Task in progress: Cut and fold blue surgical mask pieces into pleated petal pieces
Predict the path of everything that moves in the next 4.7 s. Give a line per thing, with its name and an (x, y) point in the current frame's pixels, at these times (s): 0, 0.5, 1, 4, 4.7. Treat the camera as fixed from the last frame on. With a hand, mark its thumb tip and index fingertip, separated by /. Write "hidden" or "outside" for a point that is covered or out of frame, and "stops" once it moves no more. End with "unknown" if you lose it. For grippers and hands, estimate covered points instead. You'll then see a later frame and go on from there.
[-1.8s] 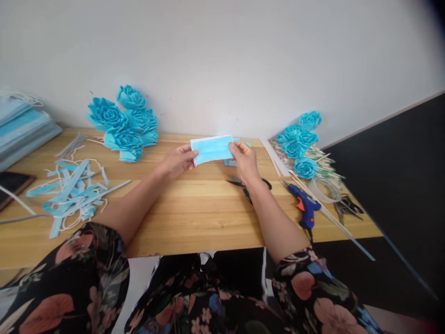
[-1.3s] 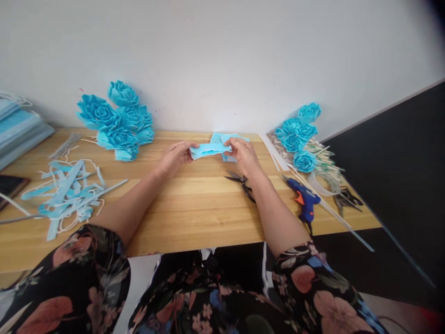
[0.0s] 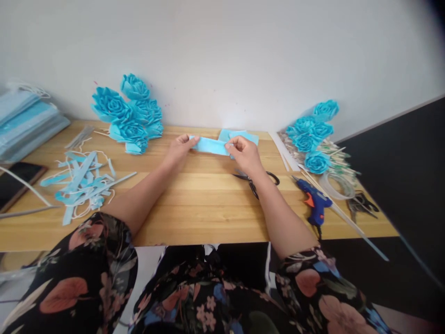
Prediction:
blue mask piece: (211, 146) (212, 166) (200, 156) (199, 153) (199, 153)
left hand: (201, 138)/(196, 144) (214, 151)/(207, 151) (196, 136)/(191, 142) unknown
right hand: (227, 146)/(228, 149) (210, 155)/(219, 165) (205, 163)/(212, 170) (244, 318)/(216, 301) (215, 271)/(203, 269)

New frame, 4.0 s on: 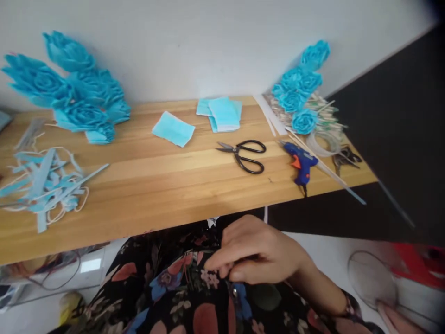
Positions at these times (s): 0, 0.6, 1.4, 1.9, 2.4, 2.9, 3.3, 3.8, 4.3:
blue mask piece: (224, 111) (224, 111) (224, 111) (221, 110) (233, 106) (194, 110) (186, 101) (184, 123) (187, 129)
right hand: (230, 283)/(202, 274) (212, 242)/(202, 241) (232, 256)/(220, 255) (225, 131)/(220, 118) (242, 101)/(240, 109) (222, 99)/(214, 110) (201, 92)/(211, 107) (199, 110)/(211, 120) (199, 110)/(198, 114)

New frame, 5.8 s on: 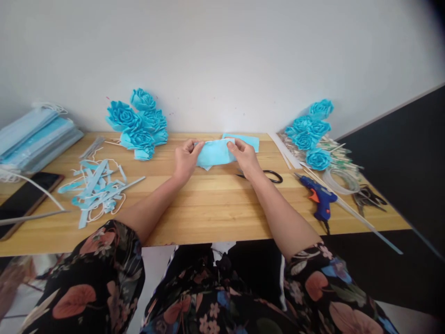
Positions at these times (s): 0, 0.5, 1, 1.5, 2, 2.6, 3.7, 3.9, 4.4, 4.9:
left hand: (202, 143)/(201, 146) (215, 152)/(209, 153) (210, 148)/(203, 150) (211, 146)/(205, 148) (210, 144)/(207, 151) (212, 146)/(209, 151) (213, 148)/(207, 153) (212, 148)/(206, 154) (209, 147)/(206, 148) (213, 152)/(210, 156)
right hand: (229, 141)/(228, 146) (240, 135)/(242, 147) (238, 138)/(238, 144) (240, 136)/(242, 149) (243, 135)/(243, 148) (238, 137)/(239, 148) (240, 135)/(244, 150) (238, 135)/(244, 151) (237, 137)/(238, 149) (236, 139)/(234, 144)

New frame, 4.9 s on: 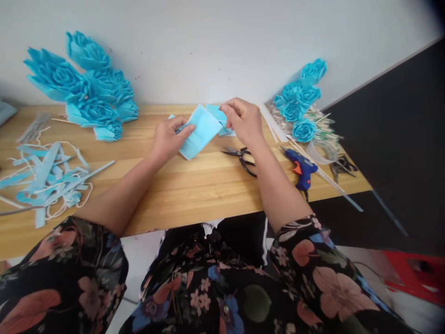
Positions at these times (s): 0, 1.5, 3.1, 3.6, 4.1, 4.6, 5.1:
blue mask piece: (199, 132) (196, 129) (196, 131) (199, 132) (201, 123) stops
left hand: (194, 127)/(191, 132) (193, 121)/(188, 128) (194, 123)/(189, 131) (194, 127)/(192, 132) (189, 117)/(183, 125) (187, 114)/(180, 120) (186, 110)/(182, 123)

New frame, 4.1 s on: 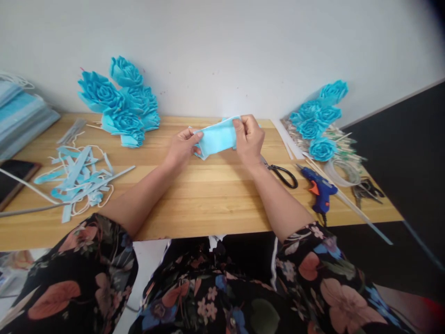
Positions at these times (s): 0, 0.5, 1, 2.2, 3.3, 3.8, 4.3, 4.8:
blue mask piece: (218, 137) (217, 135) (215, 137) (207, 134) (214, 135) (215, 138) (211, 147) (218, 137)
left hand: (207, 131)/(199, 138) (205, 128)/(197, 133) (205, 125)/(199, 136) (193, 119)/(188, 129) (201, 127)/(198, 134) (201, 126)/(196, 124) (211, 137)/(207, 144) (202, 131)/(196, 135)
right hand: (237, 118)/(236, 127) (236, 119)/(236, 127) (237, 118)/(232, 122) (225, 125)/(228, 133) (238, 119)/(236, 128) (233, 121)/(233, 129) (223, 128)/(221, 132) (243, 117)/(239, 130)

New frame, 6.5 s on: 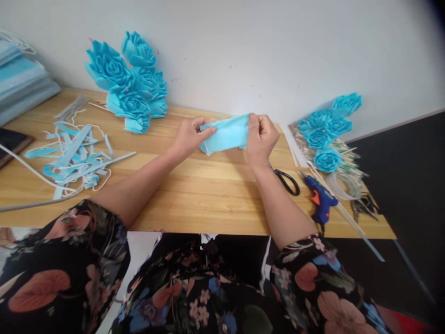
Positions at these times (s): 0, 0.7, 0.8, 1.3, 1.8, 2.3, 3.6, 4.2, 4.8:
left hand: (215, 130)/(210, 132) (214, 122)/(203, 122) (214, 123)/(205, 122) (218, 123)/(212, 127) (215, 122)/(209, 127) (216, 119)/(209, 127) (214, 114)/(206, 126) (215, 120)/(205, 127) (215, 121)/(205, 127)
right hand: (254, 114)/(247, 129) (258, 114)/(249, 127) (258, 114)/(250, 127) (259, 114)/(251, 122) stops

